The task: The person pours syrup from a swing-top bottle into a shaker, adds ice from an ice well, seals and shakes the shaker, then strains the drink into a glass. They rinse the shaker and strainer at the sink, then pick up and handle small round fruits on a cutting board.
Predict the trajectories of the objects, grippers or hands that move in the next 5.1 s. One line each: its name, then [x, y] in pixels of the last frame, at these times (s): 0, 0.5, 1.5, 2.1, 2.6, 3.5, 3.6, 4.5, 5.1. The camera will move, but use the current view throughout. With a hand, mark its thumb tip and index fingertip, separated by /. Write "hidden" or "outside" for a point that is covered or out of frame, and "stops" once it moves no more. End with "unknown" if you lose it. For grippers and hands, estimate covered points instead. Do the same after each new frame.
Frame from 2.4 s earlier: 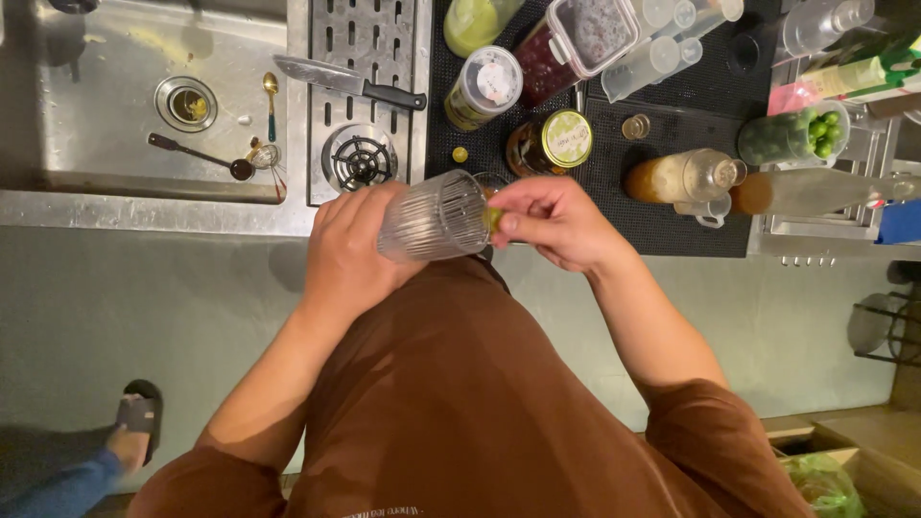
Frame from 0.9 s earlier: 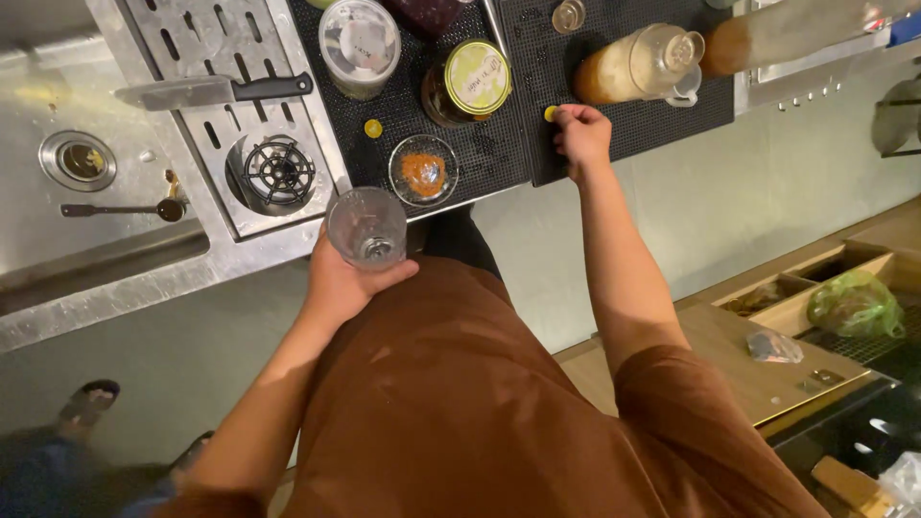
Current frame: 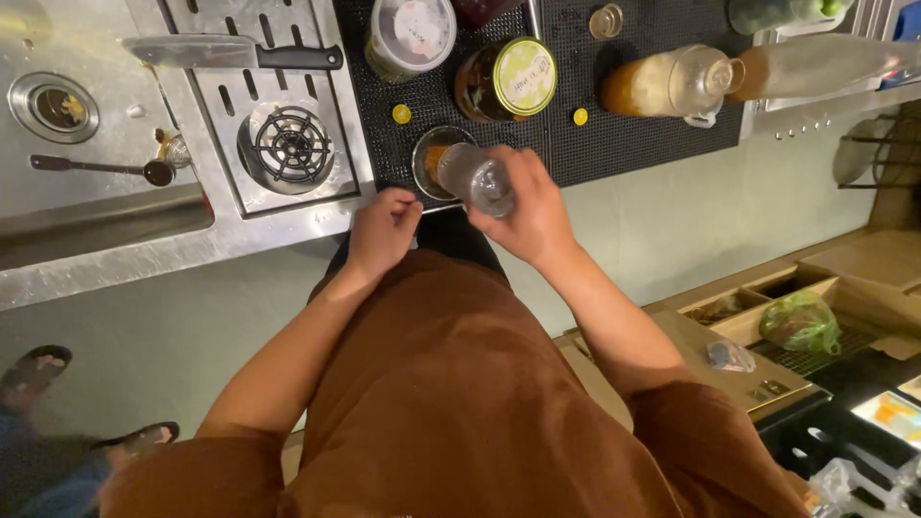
left hand: [419, 205]/[412, 199] [419, 183]/[415, 149] [411, 176]/[414, 146] stops
right hand: [474, 202]/[498, 149] [473, 208]/[451, 152] [484, 191]/[450, 141] [479, 211]/[487, 173] [490, 215]/[452, 188] [485, 188]/[498, 131] [486, 193]/[505, 143] [488, 224]/[449, 202] [478, 200]/[445, 143]

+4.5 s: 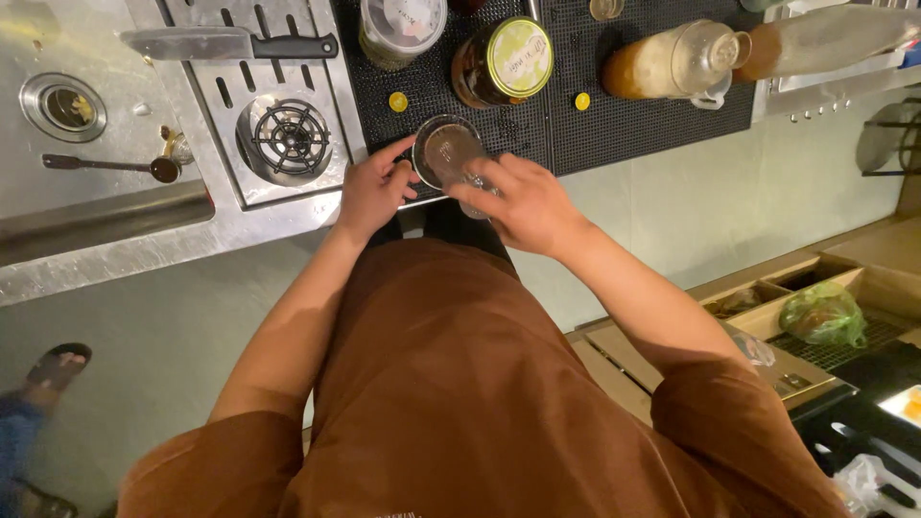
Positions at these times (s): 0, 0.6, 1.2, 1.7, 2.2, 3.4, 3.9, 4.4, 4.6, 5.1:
ribbed clear drinking glass: [463, 165] [464, 159] [463, 170] [559, 187] [592, 181] [574, 162] [478, 150] [473, 155] [478, 160] [537, 174]
left hand: [408, 163]/[416, 136] [409, 165]/[415, 141] [407, 164]/[405, 143] [456, 210]/[446, 200] [616, 210]/[612, 159] [508, 220]/[492, 193] [411, 178]/[407, 167] [419, 171]/[420, 166] stops
right hand: [494, 209]/[452, 188] [482, 185]/[445, 127] [492, 213]/[480, 180] [594, 207]/[599, 171] [605, 169]/[575, 165] [583, 195]/[597, 145] [498, 204]/[483, 174] [495, 209]/[477, 180] [502, 209]/[488, 183] [573, 203]/[567, 179]

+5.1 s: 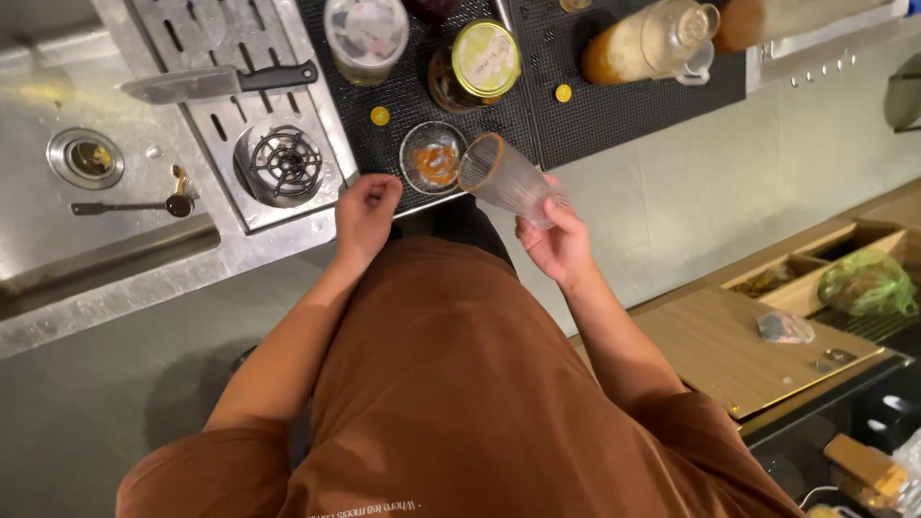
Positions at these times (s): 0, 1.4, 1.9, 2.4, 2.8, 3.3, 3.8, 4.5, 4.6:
ribbed clear drinking glass: [509, 180] [574, 109] [574, 109] [574, 109] [574, 109] [574, 109] [574, 109] [558, 105] [559, 106]
clear plastic shaker body: [620, 53] [653, 52] [705, 134] [703, 150] [653, 174] [565, 164] [723, 116] [612, 91] [612, 90]
clear shaker strainer lid: [681, 32] [739, 26] [853, 101] [849, 126] outside outside stops
left hand: [402, 191]/[401, 188] [525, 203]/[509, 188] [802, 180]/[791, 56] [763, 204]/[751, 91] [728, 203]/[730, 90] [654, 162]/[600, 93] [724, 183]/[683, 61] [580, 125]/[536, 78] [579, 126]/[538, 79]
right hand: [549, 203]/[543, 180] [690, 64]/outside [858, 187]/[900, 26] [909, 205]/[899, 56] outside [607, 15]/outside [729, 157]/[792, 35] [643, 121]/[646, 36] [644, 120]/[646, 37]

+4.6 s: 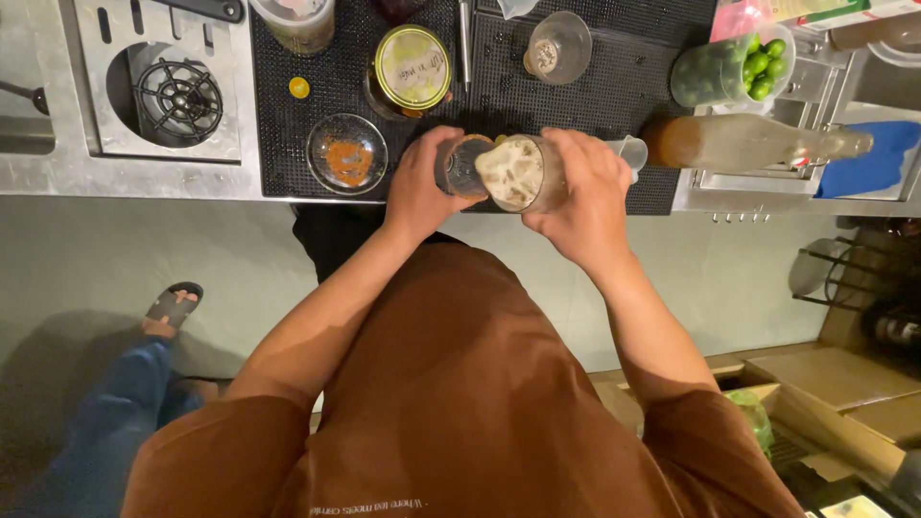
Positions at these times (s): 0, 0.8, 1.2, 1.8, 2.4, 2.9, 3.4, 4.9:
clear plastic shaker body: [527, 173] [535, 174] [537, 171] [538, 171] [541, 170] [549, 172] stops

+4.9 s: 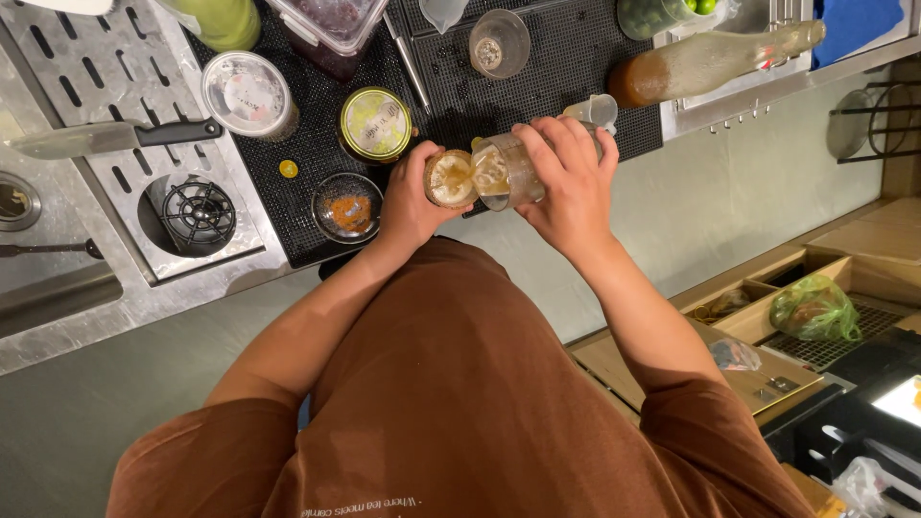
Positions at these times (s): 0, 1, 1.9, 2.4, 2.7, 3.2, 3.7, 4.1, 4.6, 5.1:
right hand: [515, 204]/[518, 131] [515, 202]/[515, 133] [519, 197]/[513, 134] [522, 193]/[511, 133] [523, 192]/[511, 133] [520, 192]/[510, 134] [520, 193]/[512, 132] [520, 194]/[512, 133] [528, 191]/[512, 134] [504, 201]/[529, 121]

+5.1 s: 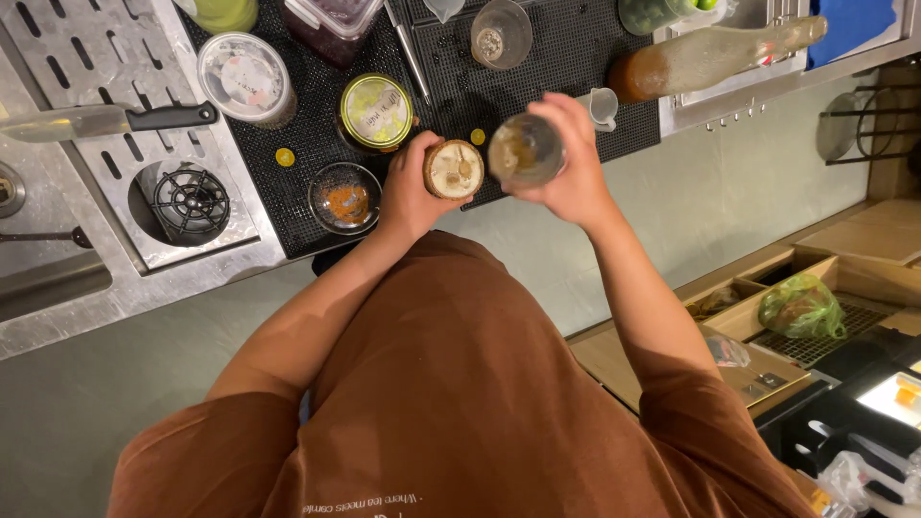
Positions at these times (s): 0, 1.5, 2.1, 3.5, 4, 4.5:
ribbed clear drinking glass: [453, 170] [458, 172] [512, 187] [811, 429] hidden hidden
small citrus half: [478, 137] [514, 166] [522, 203] [819, 438] hidden hidden
clear plastic shaker body: [527, 151] outside stops
left hand: [469, 198]/[438, 139] [477, 197]/[447, 146] [527, 213]/[514, 157] [654, 224]/[638, 209] [607, 199]/[593, 182] [576, 221]/[571, 207]
right hand: [505, 190]/[532, 109] [505, 176]/[525, 162] [524, 254]/[564, 193] [797, 399]/[807, 424] unknown

